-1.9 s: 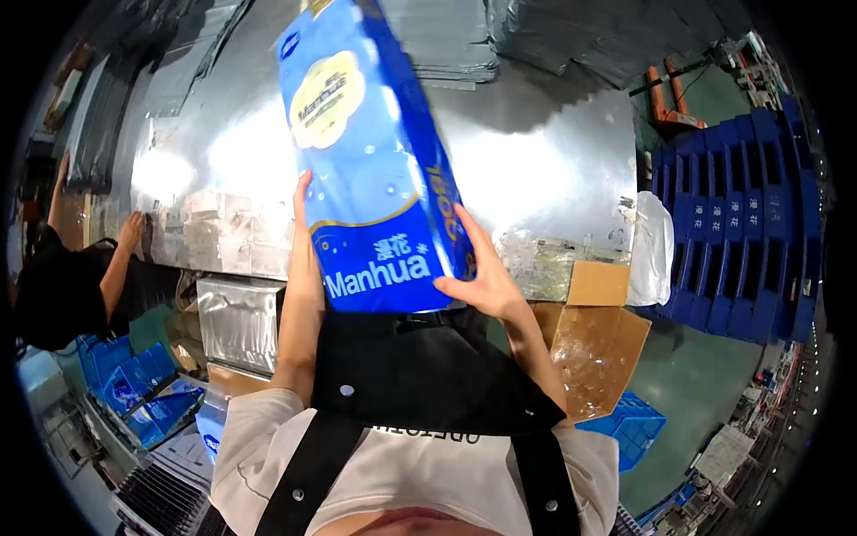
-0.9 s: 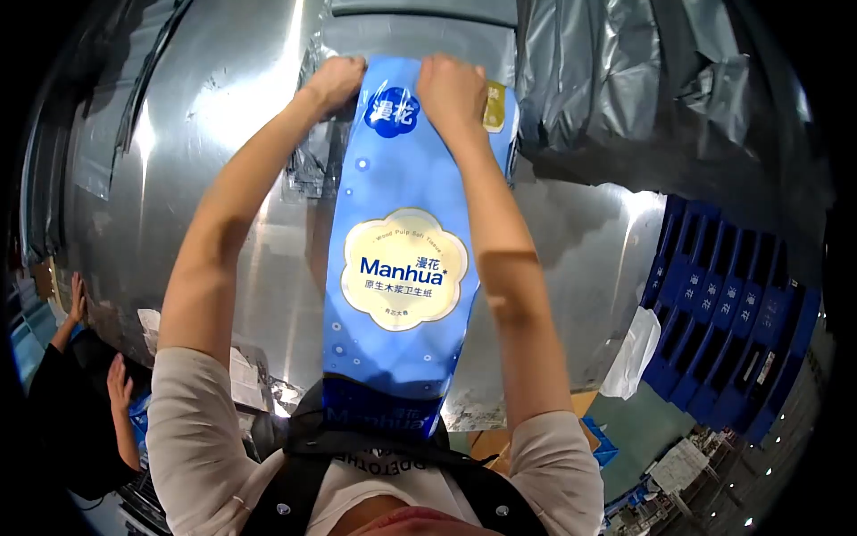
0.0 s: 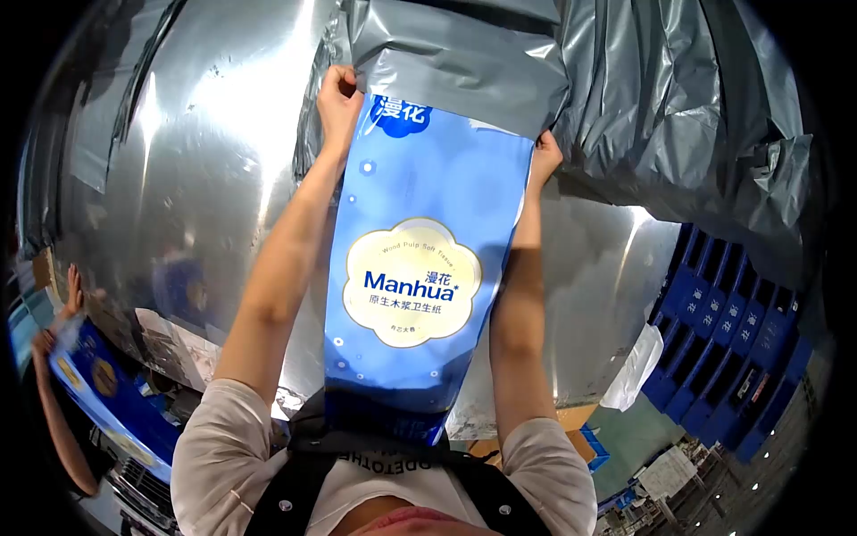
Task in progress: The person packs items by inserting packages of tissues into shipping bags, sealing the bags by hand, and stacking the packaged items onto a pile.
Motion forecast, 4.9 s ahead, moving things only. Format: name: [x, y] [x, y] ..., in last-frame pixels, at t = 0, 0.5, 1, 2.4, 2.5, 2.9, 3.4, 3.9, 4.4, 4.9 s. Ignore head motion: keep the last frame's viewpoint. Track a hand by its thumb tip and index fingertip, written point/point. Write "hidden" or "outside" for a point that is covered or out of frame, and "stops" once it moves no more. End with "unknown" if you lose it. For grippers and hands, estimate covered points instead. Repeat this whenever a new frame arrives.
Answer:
gray plastic shipping bag: [453, 74] [497, 110] [396, 358] [383, 496] [382, 497] [379, 516] [401, 535] [420, 513] [436, 416] hidden
left hand: [359, 88]/[353, 83] [349, 125]/[347, 122] [331, 416]/[330, 400] [337, 434]/[321, 423] [335, 425]/[324, 417] [327, 417]/[322, 412] [326, 422]/[337, 415] [308, 408]/[311, 406] [331, 323]/[344, 309] outside/[410, 479]
right hand: [527, 128]/[524, 120] [533, 167]/[527, 173] [423, 428]/[422, 411] [382, 424]/[384, 421] [380, 422]/[385, 419] [448, 452]/[447, 448] [473, 443]/[459, 438] [486, 411]/[482, 410] [472, 335]/[475, 319] outside/[620, 517]

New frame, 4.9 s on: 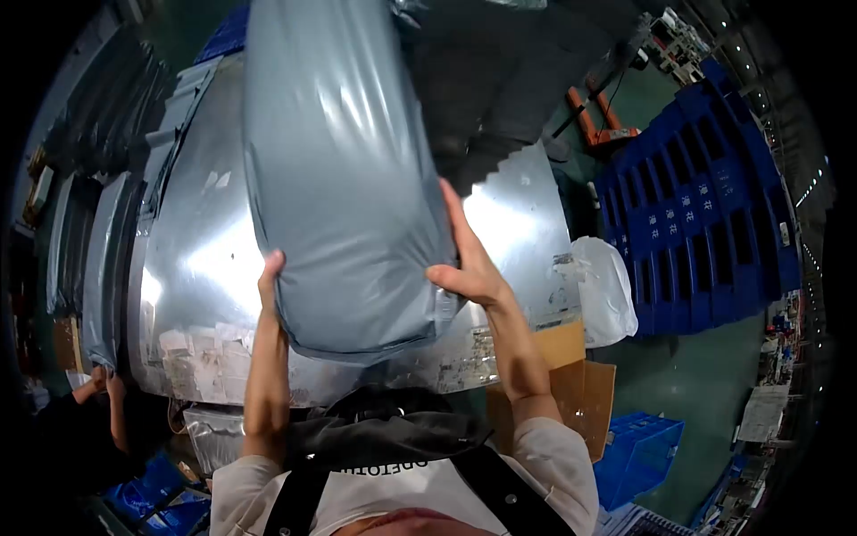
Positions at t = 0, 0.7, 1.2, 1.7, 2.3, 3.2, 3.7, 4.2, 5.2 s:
gray plastic shipping bag: [345, 181] outside outside hidden hidden hidden hidden hidden hidden
blue Manhua tissue pack: hidden hidden hidden [215, 513] [253, 496] [228, 261] [248, 305] [254, 326] [340, 219]
left hand: [281, 250]/[307, 232] outside outside [174, 513]/[173, 511] outside [259, 377]/[254, 374] [271, 412]/[268, 410] [204, 338]/[238, 325] [267, 166]/[269, 175]
right hand: [433, 275]/[441, 182] outside outside unknown

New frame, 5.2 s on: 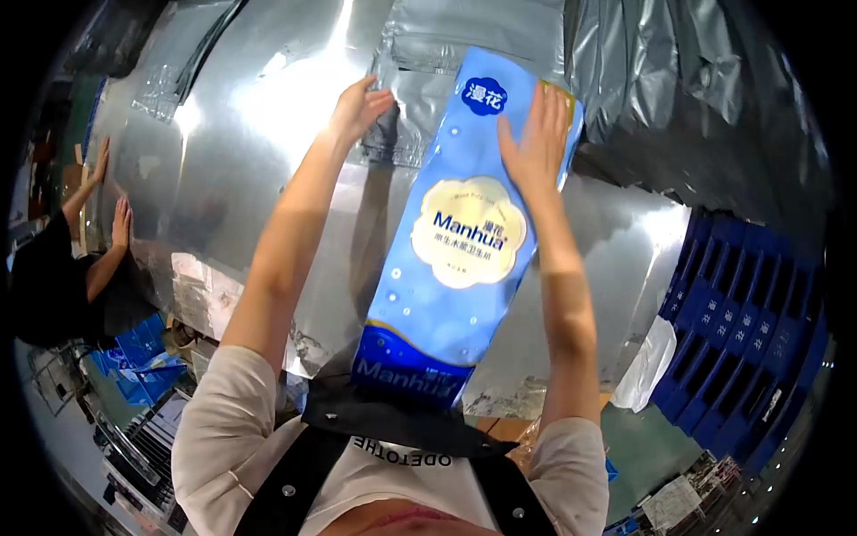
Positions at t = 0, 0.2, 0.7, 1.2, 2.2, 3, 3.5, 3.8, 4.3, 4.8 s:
blue Manhua tissue pack: [466, 228] [468, 223] [457, 227] [445, 271] [441, 237] [441, 237] [441, 237] [441, 237] [441, 237] hidden
gray plastic shipping bag: [428, 94] [446, 41] [414, 77] [473, 71] [463, 58] [519, 69] [482, 58] [474, 60] [436, 246] [442, 285]
left hand: [372, 79]/[371, 85] [400, 39]/[383, 49] [396, 121]/[384, 79] [414, 101]/[414, 94] [419, 69]/[419, 41] [473, 57]/[468, 58] [393, 78]/[390, 74] [396, 97]/[393, 87] [344, 356]/[341, 347] [382, 398]/[378, 389]
right hand: [505, 123]/[543, 94] [503, 68]/[523, 77] [502, 59]/[508, 67] [483, 120]/[487, 122] [504, 81]/[516, 71] [495, 74]/[515, 56] [548, 117]/[555, 112] [548, 131]/[544, 137] [466, 381]/[467, 374] [444, 404]/[451, 400]

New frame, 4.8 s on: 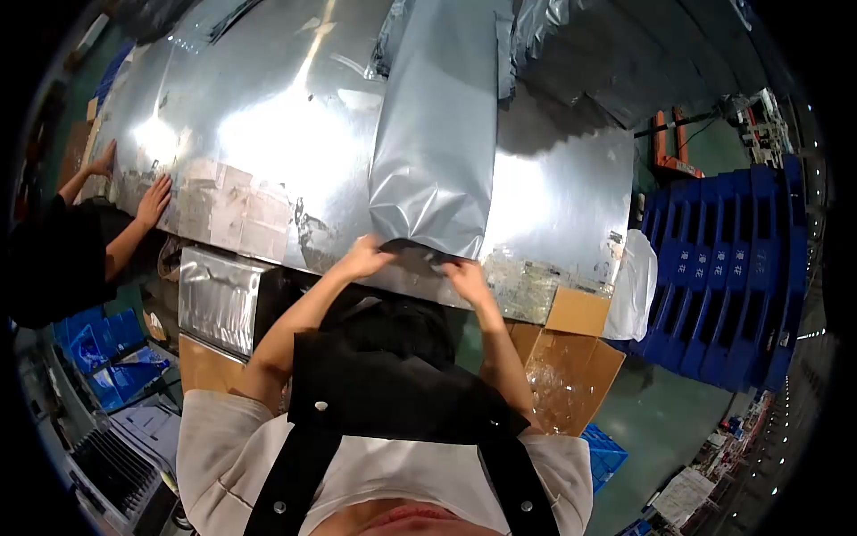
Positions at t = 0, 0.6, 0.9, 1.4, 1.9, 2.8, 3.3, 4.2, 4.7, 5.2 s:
gray plastic shipping bag: [439, 134] [420, 196] [420, 204] [427, 159] [433, 148] [431, 140] [428, 147] [495, 90] [745, 152] [762, 108]
left hand: [387, 252]/[381, 253] [349, 277]/[338, 287] [349, 281]/[337, 283] [344, 263]/[340, 265] [325, 255]/[321, 245] [363, 172]/[365, 169] [342, 160]/[327, 152] [405, 153]/[404, 141] [724, 93]/[689, 30] [772, 73]/[767, 61]
right hand: [448, 269]/[454, 274] [401, 258]/[404, 243] [398, 284]/[402, 276] [407, 316]/[405, 307] [509, 343]/[510, 334] [476, 204]/[471, 200] [499, 194]/[503, 189] [548, 172]/[546, 127] [750, 243]/[758, 194] [779, 136]/[773, 123]

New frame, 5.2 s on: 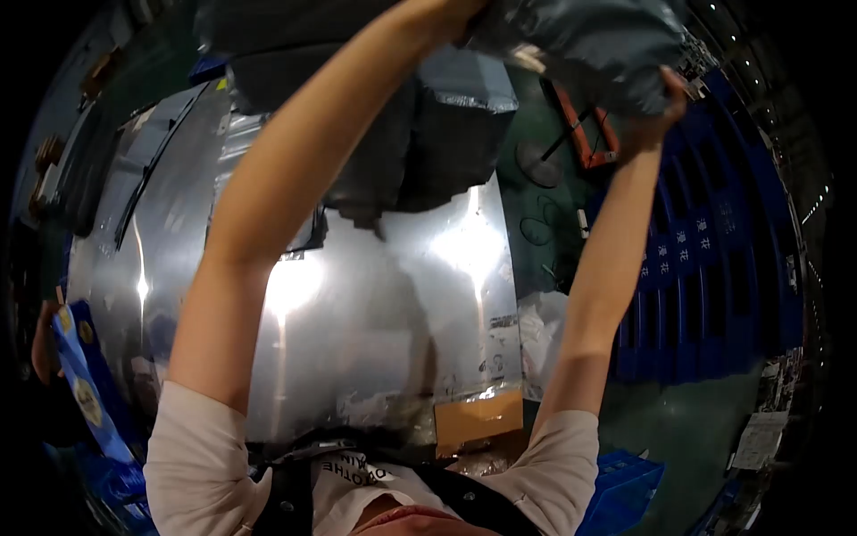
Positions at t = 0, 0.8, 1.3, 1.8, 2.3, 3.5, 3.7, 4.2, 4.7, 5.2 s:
blue Manhua tissue pack: hidden hidden outside outside [207, 493] [175, 383] [191, 383] [272, 325] [265, 307] [252, 335]
gray plastic shipping bag: hidden [259, 205] [259, 205] [259, 205] [259, 205] [259, 205] [259, 205] [259, 205] [258, 186] [253, 190]
left hand: outside [408, 248]/[402, 206] [166, 510]/[164, 510] outside outside [165, 436]/[178, 428] [175, 399]/[193, 386] [225, 344]/[223, 336] [229, 235]/[231, 226] [227, 209]/[225, 211]
right hand: [650, 68]/[630, 53] [533, 80]/[533, 82] [346, 383]/[351, 375] [238, 364]/[233, 347] [296, 390]/[302, 366] [207, 433]/[217, 400] [221, 460]/[222, 407] [282, 337]/[311, 321] [241, 202]/[250, 205] [234, 219]/[236, 207]

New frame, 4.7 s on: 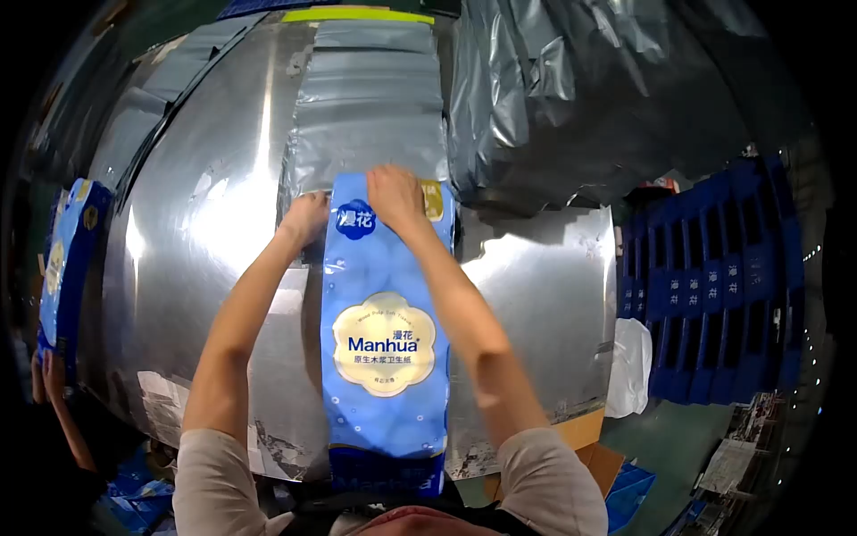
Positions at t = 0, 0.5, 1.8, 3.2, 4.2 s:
blue Manhua tissue pack: [387, 328] [374, 370] hidden hidden hidden
gray plastic shipping bag: [364, 154] [374, 161] [374, 358] [393, 364] [393, 377]
left hand: [317, 217]/[320, 204] [336, 182]/[330, 183] [353, 487]/[345, 478] [345, 460]/[340, 455] [340, 462]/[347, 455]
right hand: [369, 177]/[377, 183] [355, 201]/[366, 184] [416, 477]/[413, 465] [399, 463]/[395, 456] [478, 440]/[471, 441]

